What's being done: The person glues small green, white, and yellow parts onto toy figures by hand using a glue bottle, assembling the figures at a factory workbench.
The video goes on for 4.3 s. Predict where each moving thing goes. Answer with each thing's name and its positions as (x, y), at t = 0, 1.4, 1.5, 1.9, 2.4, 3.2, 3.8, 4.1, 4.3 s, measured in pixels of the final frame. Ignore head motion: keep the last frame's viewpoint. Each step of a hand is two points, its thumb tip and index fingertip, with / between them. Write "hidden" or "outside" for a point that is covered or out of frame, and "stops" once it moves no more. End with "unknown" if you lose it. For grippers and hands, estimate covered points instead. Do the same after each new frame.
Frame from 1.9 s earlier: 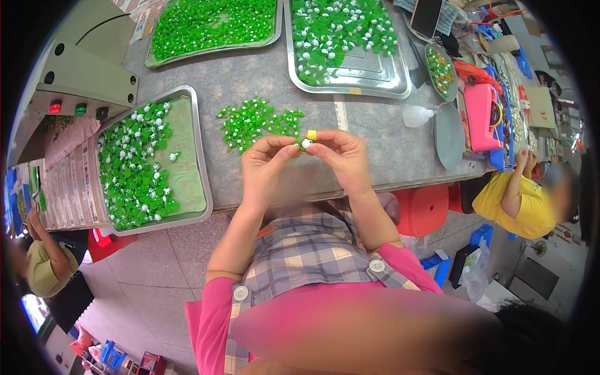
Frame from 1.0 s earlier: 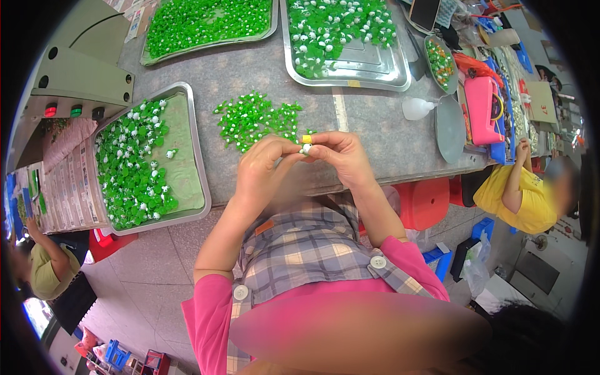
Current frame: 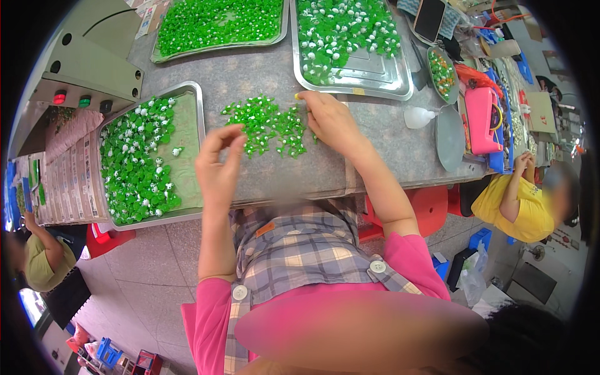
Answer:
white plastic glue bottle: (419, 117) (417, 115) (416, 119) (382, 139) (348, 147) (352, 141) (352, 148) (385, 135) (415, 109)
small green toy part: hidden (275, 136) (280, 137) (290, 144) (290, 143) (290, 143) (289, 142) (289, 141) (279, 138)
left hand: (239, 138)/(234, 128) (270, 140)/(271, 132) (273, 141)/(275, 133) (283, 143)/(283, 137) (282, 144)/(284, 139) unknown
right hand: (312, 113)/(303, 95) (404, 117)/(416, 112) (403, 118)/(409, 110) (383, 149)/(391, 124) (332, 160)/(359, 129) (336, 152)/(365, 125) (340, 158)/(364, 129) (380, 142)/(395, 125) (411, 110)/(418, 105)

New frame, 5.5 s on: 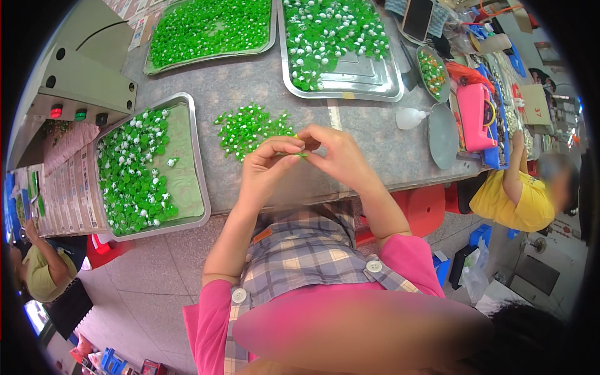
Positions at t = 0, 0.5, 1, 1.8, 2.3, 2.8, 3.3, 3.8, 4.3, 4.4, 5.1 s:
green and white toy figure: (303, 153) (298, 151) (296, 149) (297, 157) (301, 161) (302, 165) (307, 167) (304, 163) (221, 143) (189, 141) hidden
small green toy part: (300, 154) (293, 154) (288, 151) hidden hidden hidden hidden hidden hidden hidden hidden
left hand: (295, 158)/(295, 148) (289, 157)/(288, 149) (283, 153)/(282, 147) (289, 161)/(288, 157) (291, 165)/(291, 160) (293, 169)/(292, 165) (299, 174)/(298, 166) (296, 170)/(292, 164) (220, 151)/(215, 149) (192, 149)/(188, 147) (250, 149)/(249, 138)
right hand: (307, 151)/(304, 138) (305, 154)/(300, 141) (301, 153)/(300, 141) (304, 158)/(297, 148) (307, 160)/(300, 152) (309, 165)/(302, 154) (314, 168)/(304, 156) (310, 163)/(301, 155) (338, 135)/(307, 136) (350, 133)/(317, 135) (388, 121)/(417, 107)

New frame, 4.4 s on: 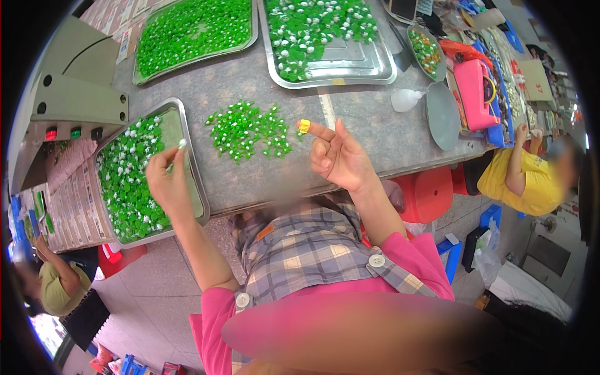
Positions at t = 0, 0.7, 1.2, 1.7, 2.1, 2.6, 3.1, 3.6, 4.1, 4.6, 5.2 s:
white plastic glue bottle: (405, 99) (393, 100) (271, 152) (263, 152) (266, 150) (265, 149) (260, 139) (271, 134) stops
left hand: (185, 152)/(181, 150) (241, 146)/(240, 136) (285, 167)/(277, 131) (270, 161)/(263, 131) (271, 159)/(265, 130) (271, 157)/(264, 129) (253, 149)/(260, 118) (258, 146)/(269, 114) (257, 143)/(270, 110) unknown
right hand: (342, 120)/(308, 126) (383, 105)/(412, 89) (356, 127)/(326, 97) unknown

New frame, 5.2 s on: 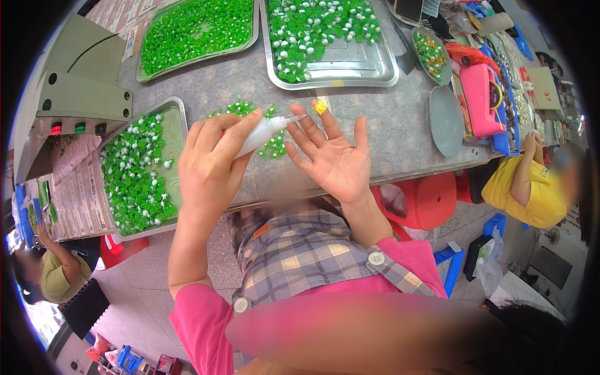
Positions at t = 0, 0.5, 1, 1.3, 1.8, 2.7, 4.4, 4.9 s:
white plastic glue bottle: (257, 134) (258, 135) (261, 133) (264, 137) (355, 100) (396, 122) stops
left hand: (247, 144)/(258, 112) (248, 143)/(259, 113) (250, 143)/(261, 112) (260, 146)/(267, 116) (361, 111)/(353, 95) (319, 143)/(319, 120) (307, 136)/(308, 124) (307, 136)/(307, 124)

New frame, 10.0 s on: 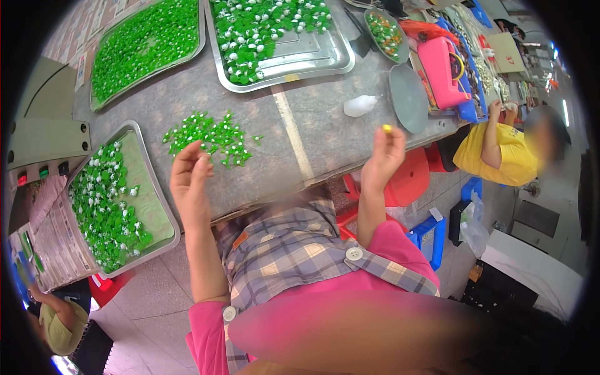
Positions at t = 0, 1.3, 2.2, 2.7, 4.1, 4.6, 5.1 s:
white plastic glue bottle: (359, 106) (353, 115) (285, 138) (321, 126) (308, 158) (308, 155) (309, 149)
small green toy part: (257, 139) hidden hidden (254, 159) (247, 166) stops
left hand: (205, 159)/(200, 143) (255, 133)/(249, 131) (261, 161)/(265, 148) (249, 162)/(252, 152) (240, 166)/(244, 162) stops
right hand: (371, 130)/(377, 121) (352, 120)/(354, 105) (300, 139)/(284, 123) (338, 129)/(322, 111) (310, 175)/(321, 137) (309, 170)/(320, 133) (314, 163)/(323, 128)

